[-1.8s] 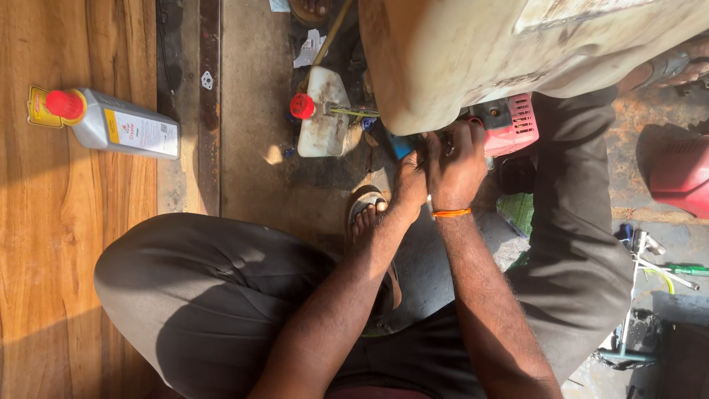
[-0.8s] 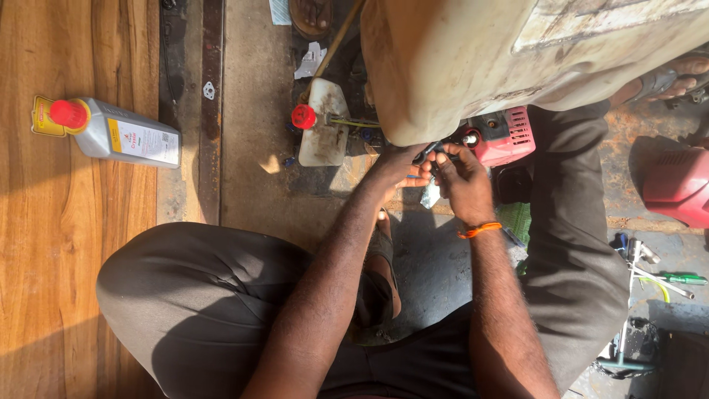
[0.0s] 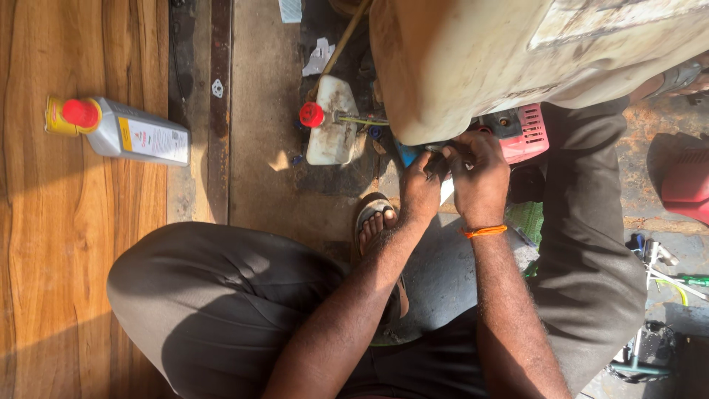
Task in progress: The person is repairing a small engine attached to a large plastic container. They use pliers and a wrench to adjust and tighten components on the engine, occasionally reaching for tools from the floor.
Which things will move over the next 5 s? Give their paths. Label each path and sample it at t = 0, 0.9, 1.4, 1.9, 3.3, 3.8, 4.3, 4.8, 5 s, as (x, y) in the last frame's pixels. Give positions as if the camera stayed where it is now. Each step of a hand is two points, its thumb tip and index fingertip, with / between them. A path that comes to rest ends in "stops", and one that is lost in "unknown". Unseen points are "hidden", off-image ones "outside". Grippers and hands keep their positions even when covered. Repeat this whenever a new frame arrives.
black rubber spark plug cap: (436, 164) (438, 151) (428, 152) (431, 161) (452, 146) (445, 147) (439, 148) stops
left hand: (447, 161)/(444, 156) (434, 140)/(437, 153) (438, 149)/(439, 145) (436, 158)/(434, 151) (440, 149)/(442, 140) (442, 146)/(440, 138) (440, 132)/(440, 150) (442, 153)/(443, 144) (439, 162)/(440, 141)
right hand: (448, 152)/(457, 141) (444, 155)/(444, 141) (465, 150)/(460, 143) (439, 146)/(445, 148) (466, 148)/(460, 137) (455, 139)/(464, 131) (449, 154)/(456, 142) (465, 144)/(458, 134) (449, 136)/(447, 140)

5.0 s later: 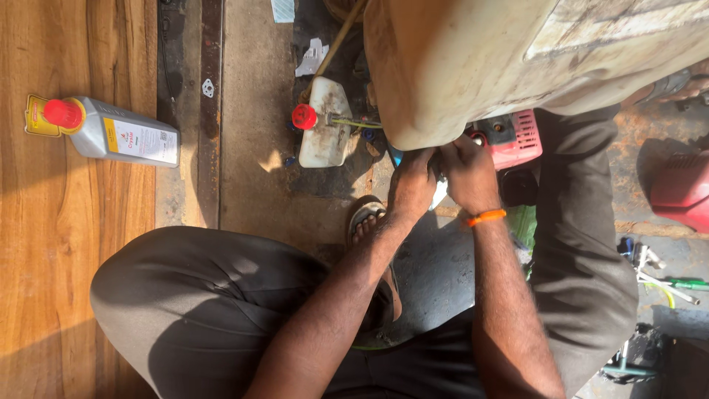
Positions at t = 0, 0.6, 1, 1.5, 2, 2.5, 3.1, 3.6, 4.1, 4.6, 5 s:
left hand: (433, 165)/(434, 144) (430, 131)/(433, 149) (428, 136)/(431, 155) (434, 140)/(434, 144) (435, 155)/(435, 140) (435, 133)/(438, 145) (432, 154)/(441, 148) (432, 135)/(435, 146) (432, 135)/(431, 152) (439, 142)/(442, 137) (445, 139)/(446, 134)
right hand: (443, 140)/(441, 143) (450, 158)/(460, 148) (439, 161)/(450, 147) (458, 156)/(452, 153) (440, 142)/(443, 140) (445, 159)/(456, 140) (445, 149)/(442, 140) (455, 158)/(459, 144) (444, 158)/(453, 147) (454, 162)/(450, 156) (451, 156)/(457, 147)

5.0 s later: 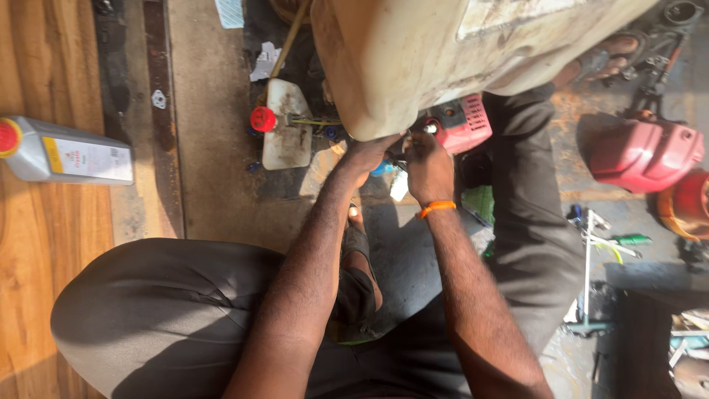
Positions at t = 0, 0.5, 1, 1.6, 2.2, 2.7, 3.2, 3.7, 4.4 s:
black rubber spark plug cap: hidden hidden (400, 151) (392, 151) (410, 144) (420, 136) (430, 128) stops
left hand: (402, 131)/(402, 126) (415, 122)/(420, 122) (408, 129)/(422, 130) (399, 124)/(409, 128) (405, 117)/(407, 119) (402, 127)/(405, 122) (412, 136)/(418, 134) (410, 137)/(414, 146) (386, 167)/(368, 160)
right hand: (409, 145)/(414, 137) (402, 218)/(394, 207) (596, 311)/(593, 306) (565, 283)/(571, 283) (431, 186)/(444, 173) (422, 138)/(429, 123) (451, 132)/(471, 114) (455, 143)/(484, 118) (491, 323)/(490, 308)

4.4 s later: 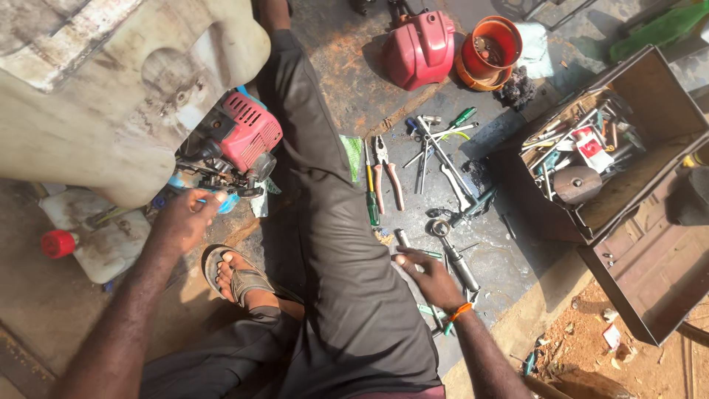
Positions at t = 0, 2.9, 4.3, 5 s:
large cream plastic tank: (122, 89) (126, 60) (99, 91) (99, 91)
black rubber spark plug cap: (208, 149) (208, 149) (216, 145) (221, 133)
left hand: (224, 199)/(210, 202) (81, 65)/(70, 9) (208, 136)/(223, 156) (207, 160)/(233, 167)
right hand: (394, 259)/(393, 246) (337, 181)/(339, 157) (353, 183)/(367, 168) (379, 196)/(414, 155)

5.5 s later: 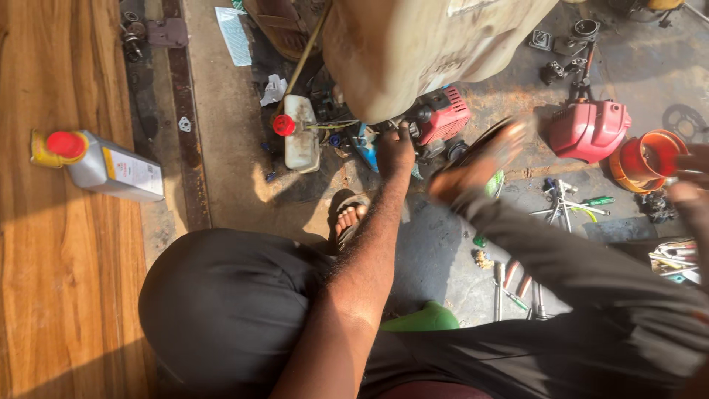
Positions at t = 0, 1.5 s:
left hand: (406, 114)/(405, 133) (400, 122)/(402, 151)
right hand: (605, 221)/(634, 174) (531, 211)/(546, 216)

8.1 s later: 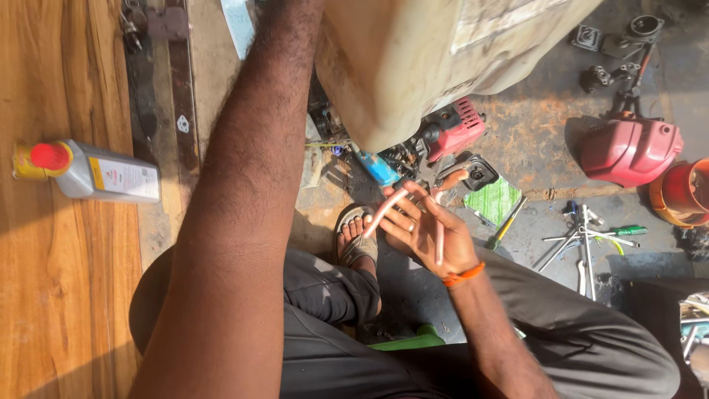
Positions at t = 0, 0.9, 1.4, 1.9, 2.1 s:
pink-handled pliers: (419, 202) (415, 175) (439, 156) (417, 209) (439, 216)
right hand: (431, 200)/(406, 190) (434, 176)/(418, 160) (446, 164)/(435, 128) (416, 231)/(406, 214) (442, 242)/(425, 225)

